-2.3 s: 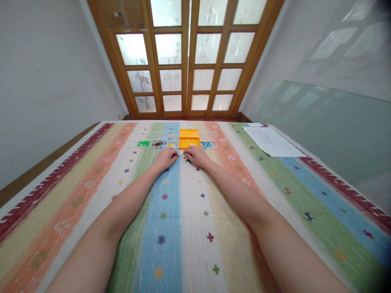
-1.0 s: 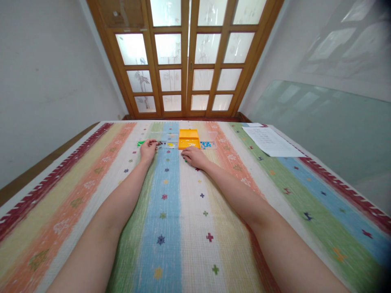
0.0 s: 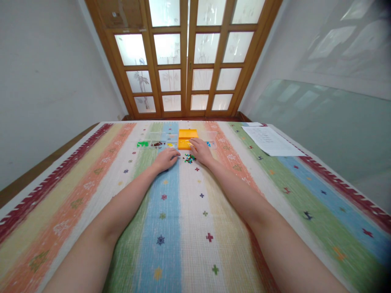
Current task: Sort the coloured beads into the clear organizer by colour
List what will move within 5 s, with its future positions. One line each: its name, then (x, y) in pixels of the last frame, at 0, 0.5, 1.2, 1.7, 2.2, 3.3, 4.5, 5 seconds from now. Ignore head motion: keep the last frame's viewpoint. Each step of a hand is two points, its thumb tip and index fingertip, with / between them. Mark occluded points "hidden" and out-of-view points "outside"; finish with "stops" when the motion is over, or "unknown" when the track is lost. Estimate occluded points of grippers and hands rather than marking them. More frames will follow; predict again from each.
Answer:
green bead: hidden hidden hidden (182, 159) (179, 157) (147, 140) hidden hidden
left hand: (178, 157)/(181, 157) (185, 165)/(189, 165) (183, 162)/(187, 164) (181, 161)/(183, 162) (179, 160)/(179, 161) (150, 143)/(150, 138) (191, 161)/(190, 158) (181, 160)/(182, 158)
right hand: (192, 146)/(188, 143) (192, 147)/(189, 145) (191, 147)/(188, 146) (191, 148)/(188, 146) (191, 148)/(188, 146) (194, 144)/(190, 144) (191, 146)/(188, 147) (191, 152)/(189, 155)

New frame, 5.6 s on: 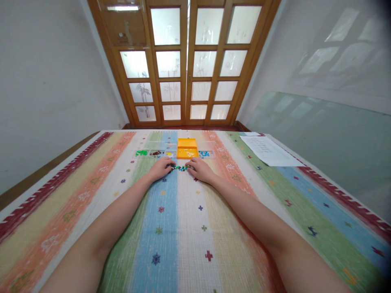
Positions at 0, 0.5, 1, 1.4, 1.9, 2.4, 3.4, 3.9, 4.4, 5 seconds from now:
green bead: hidden (173, 166) (169, 160) (148, 151) (142, 149) hidden hidden hidden hidden hidden
blue bead: hidden hidden hidden hidden hidden (188, 168) (187, 167) (201, 153) hidden hidden
left hand: (171, 167)/(177, 166) (171, 166)/(175, 167) (169, 163)/(171, 163) (149, 151)/(151, 150) (142, 153)/(143, 148) (155, 155)/(158, 153) (158, 158)/(161, 155) (158, 158)/(162, 156) (166, 165)/(168, 167) (169, 171)/(169, 171)
right hand: (188, 169)/(185, 167) (188, 169)/(186, 167) (188, 168)/(185, 167) (188, 168)/(185, 167) (190, 166)/(187, 166) (189, 169)/(186, 168) (189, 170)/(186, 171) (202, 155)/(201, 156) (211, 152)/(210, 153) (205, 154)/(204, 155)

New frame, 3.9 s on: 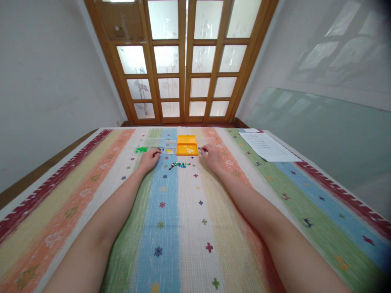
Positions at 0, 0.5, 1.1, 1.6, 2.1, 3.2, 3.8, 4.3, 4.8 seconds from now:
brown bead: hidden hidden (169, 166) (167, 159) (156, 150) hidden hidden hidden hidden
brown bead: hidden hidden hidden hidden hidden (170, 162) (158, 150) hidden hidden
left hand: (159, 154)/(162, 153) (167, 162)/(168, 164) (170, 168)/(170, 168) (167, 161)/(168, 161) (156, 150)/(158, 149) (169, 163)/(171, 163) (158, 152)/(160, 151) (163, 157)/(167, 154) (165, 159)/(169, 159)
right hand: (202, 151)/(201, 152) (211, 148)/(210, 149) (205, 150)/(203, 151) (203, 151)/(202, 152) (203, 152)/(201, 153) (202, 152)/(200, 153) (202, 152)/(200, 153) (190, 161)/(189, 162) (187, 165)/(185, 166)

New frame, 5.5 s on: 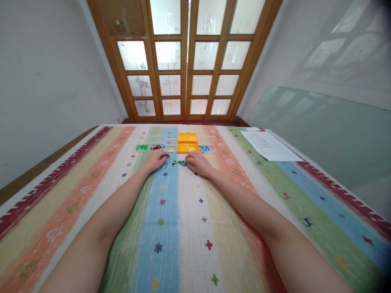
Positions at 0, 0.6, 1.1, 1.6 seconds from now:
white bead: (186, 162) (187, 159) (191, 151) hidden
right hand: (187, 164)/(185, 165) (190, 162)/(187, 163) (194, 155)/(189, 153) (198, 153)/(193, 147)

